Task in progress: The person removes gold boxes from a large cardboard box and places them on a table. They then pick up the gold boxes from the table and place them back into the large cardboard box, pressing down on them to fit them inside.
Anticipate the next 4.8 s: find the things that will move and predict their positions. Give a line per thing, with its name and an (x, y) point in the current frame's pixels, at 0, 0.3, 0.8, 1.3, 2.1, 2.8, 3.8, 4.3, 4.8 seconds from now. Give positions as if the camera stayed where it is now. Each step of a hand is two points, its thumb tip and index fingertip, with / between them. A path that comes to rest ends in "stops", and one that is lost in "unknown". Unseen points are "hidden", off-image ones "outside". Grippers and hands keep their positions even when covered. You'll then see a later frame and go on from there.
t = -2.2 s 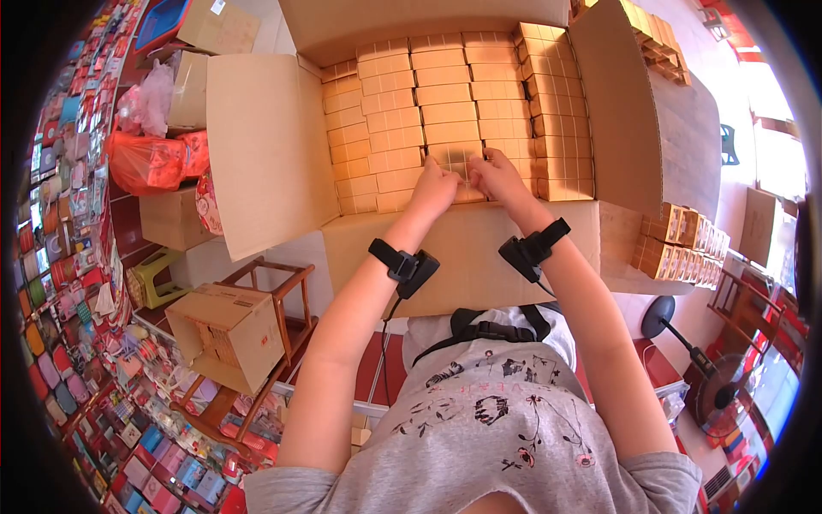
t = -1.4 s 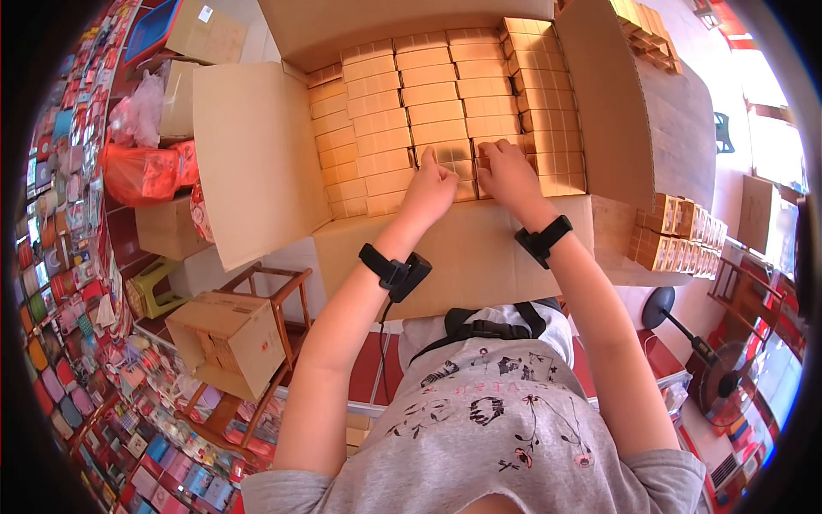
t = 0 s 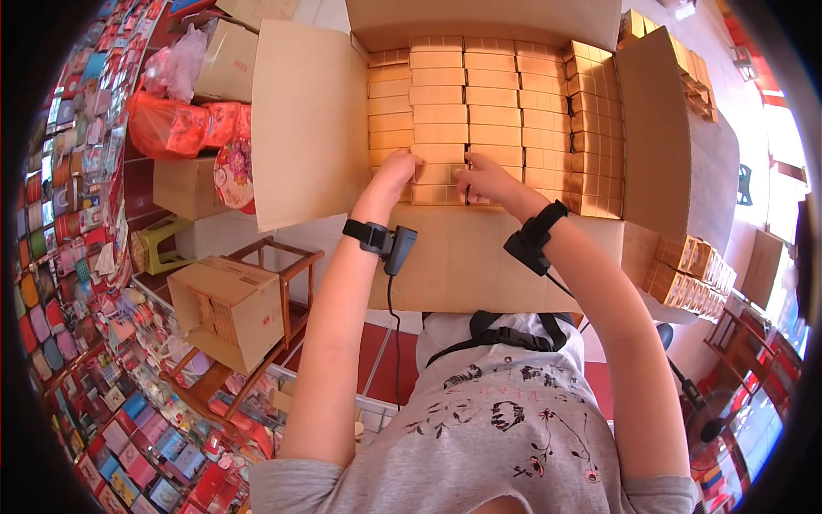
left hand: (420, 159)/(425, 161) (420, 159)/(428, 160) (427, 162)/(430, 161) (431, 168)/(429, 161) (427, 159)/(421, 150) (412, 148)/(409, 149) (416, 144)/(422, 157) (413, 141)/(417, 150) (417, 145)/(415, 147)
right hand: (456, 176)/(466, 160) (457, 173)/(464, 159) (459, 172)/(467, 160) (455, 175)/(458, 168) (456, 148)/(462, 143) (455, 155)/(465, 133) (460, 172)/(465, 133) stops

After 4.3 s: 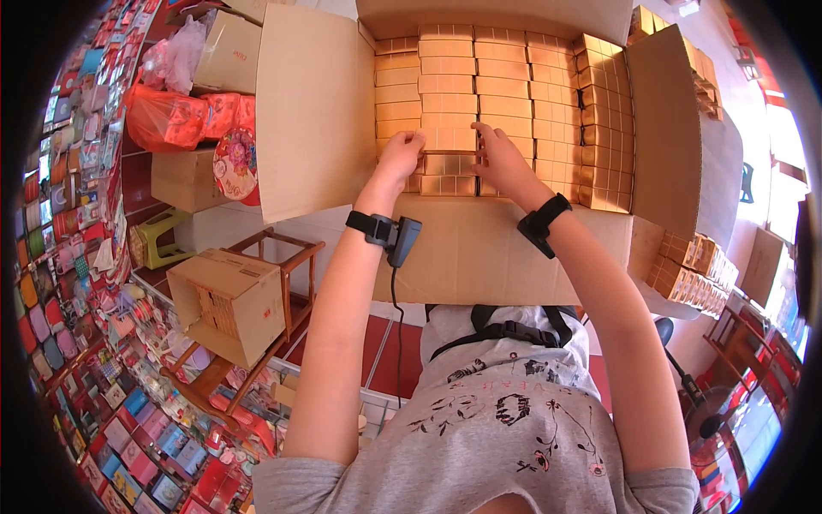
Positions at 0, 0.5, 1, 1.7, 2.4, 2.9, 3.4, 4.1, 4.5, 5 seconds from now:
left hand: (423, 130)/(427, 140) (426, 135)/(423, 136) (428, 139)/(427, 139) (430, 140)/(435, 151) (439, 143)/(434, 145) (437, 146)/(428, 146) (414, 116)/(411, 113) (425, 95)/(429, 90) (429, 94)/(432, 86) (429, 79)/(434, 80)
right hand: (476, 166)/(475, 127) (474, 163)/(478, 129) (475, 164)/(479, 135) (477, 162)/(479, 137) (495, 178)/(484, 137) (492, 183)/(481, 142) (500, 172)/(496, 127) (467, 116)/(480, 80) (463, 104)/(478, 72) (469, 105)/(481, 71)

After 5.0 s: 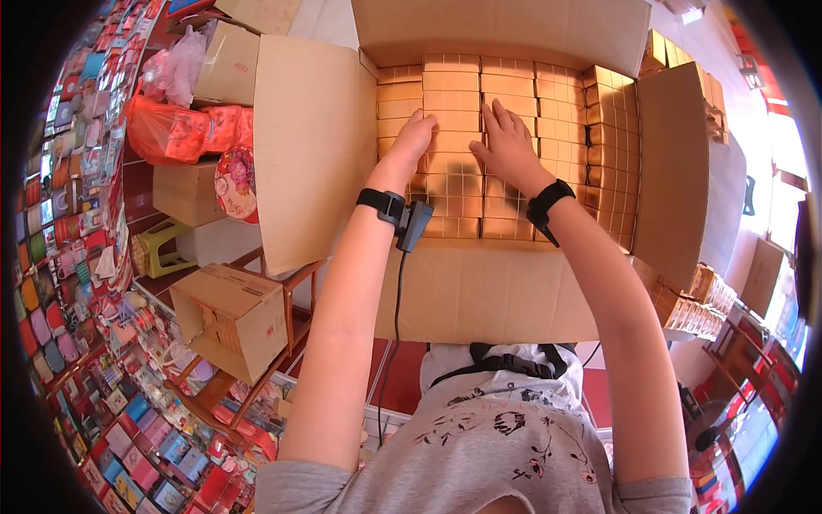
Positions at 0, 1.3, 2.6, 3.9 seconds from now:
left hand: (433, 116)/(438, 115) (429, 82)/(434, 89) (439, 161)/(452, 183) (423, 117)/(433, 124)
right hand: (473, 144)/(487, 106) (488, 128)/(503, 95) (552, 271)/(578, 224) (536, 281)/(551, 234)

